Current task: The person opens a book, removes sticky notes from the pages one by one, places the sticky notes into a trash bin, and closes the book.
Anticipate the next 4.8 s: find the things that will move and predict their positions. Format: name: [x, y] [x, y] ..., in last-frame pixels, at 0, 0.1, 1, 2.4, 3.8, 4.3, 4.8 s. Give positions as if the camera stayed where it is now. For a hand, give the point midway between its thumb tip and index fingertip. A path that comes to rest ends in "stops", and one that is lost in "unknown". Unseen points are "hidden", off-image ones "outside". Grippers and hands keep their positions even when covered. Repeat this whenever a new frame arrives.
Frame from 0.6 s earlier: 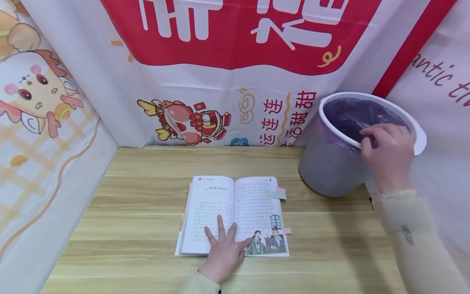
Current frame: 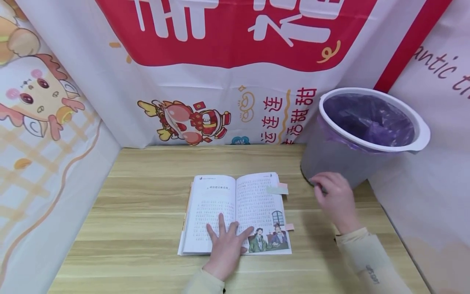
green sticky note strip: [277, 190] [277, 190] [279, 196] [276, 193] [307, 182] [343, 155] [364, 124]
right hand: [310, 181] [303, 187] [279, 196] [276, 193] [310, 186] [349, 162] [370, 128]

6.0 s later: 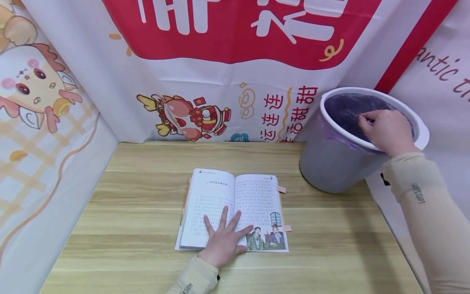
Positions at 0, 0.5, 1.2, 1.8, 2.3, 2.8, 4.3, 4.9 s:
right hand: [356, 118] [363, 109] [323, 184] [290, 219] [284, 224] [279, 222] [276, 212] [275, 214]

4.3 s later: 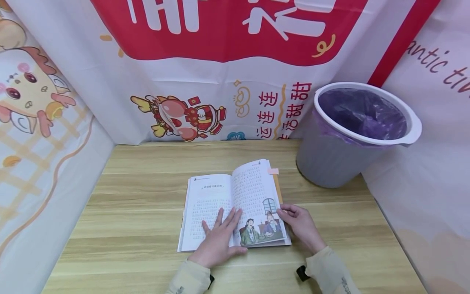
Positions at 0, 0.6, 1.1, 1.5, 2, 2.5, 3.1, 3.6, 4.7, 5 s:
pink sticky note strip: hidden hidden [274, 216] [270, 217] [271, 218] [273, 219] [282, 223] stops
right hand: [273, 209] [273, 210] [272, 210] [273, 210] [274, 211] [276, 212] [283, 211] [268, 210] [256, 207] [255, 208]

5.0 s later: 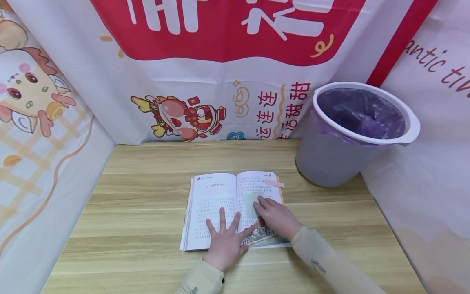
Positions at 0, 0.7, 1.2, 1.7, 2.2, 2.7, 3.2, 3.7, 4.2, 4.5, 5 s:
green square sticky note: [253, 205] [251, 204] [251, 202] [252, 200] [254, 200] [257, 196] [269, 186] [291, 170] [329, 132] [354, 110] [353, 111]
right hand: [255, 207] [253, 208] [253, 206] [255, 203] [257, 202] [260, 197] [269, 188] [289, 171] [332, 135] [358, 114] [358, 114]

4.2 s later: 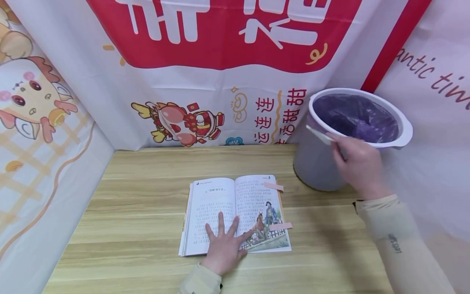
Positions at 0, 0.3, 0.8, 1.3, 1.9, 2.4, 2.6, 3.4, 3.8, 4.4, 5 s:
green square sticky note: [320, 136] [346, 114] [346, 115] hidden hidden hidden hidden hidden hidden hidden hidden
right hand: [326, 139] [351, 118] [352, 119] [349, 120] [351, 118] [352, 118] [350, 127] [309, 197] [297, 214] [290, 225] [284, 225]

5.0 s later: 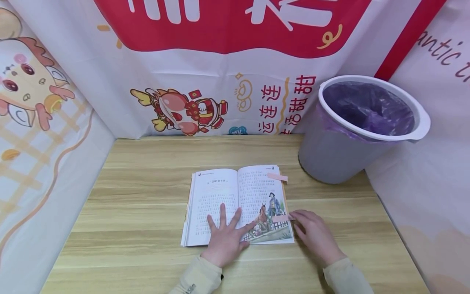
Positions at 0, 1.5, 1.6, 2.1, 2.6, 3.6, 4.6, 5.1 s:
pink sticky note strip: [282, 218] [281, 218] [281, 218] [282, 215] [290, 213] [302, 209] [334, 184] [358, 159]
right hand: [288, 219] [283, 216] [283, 217] [285, 216] [292, 214] [308, 210] [341, 189] [368, 163]

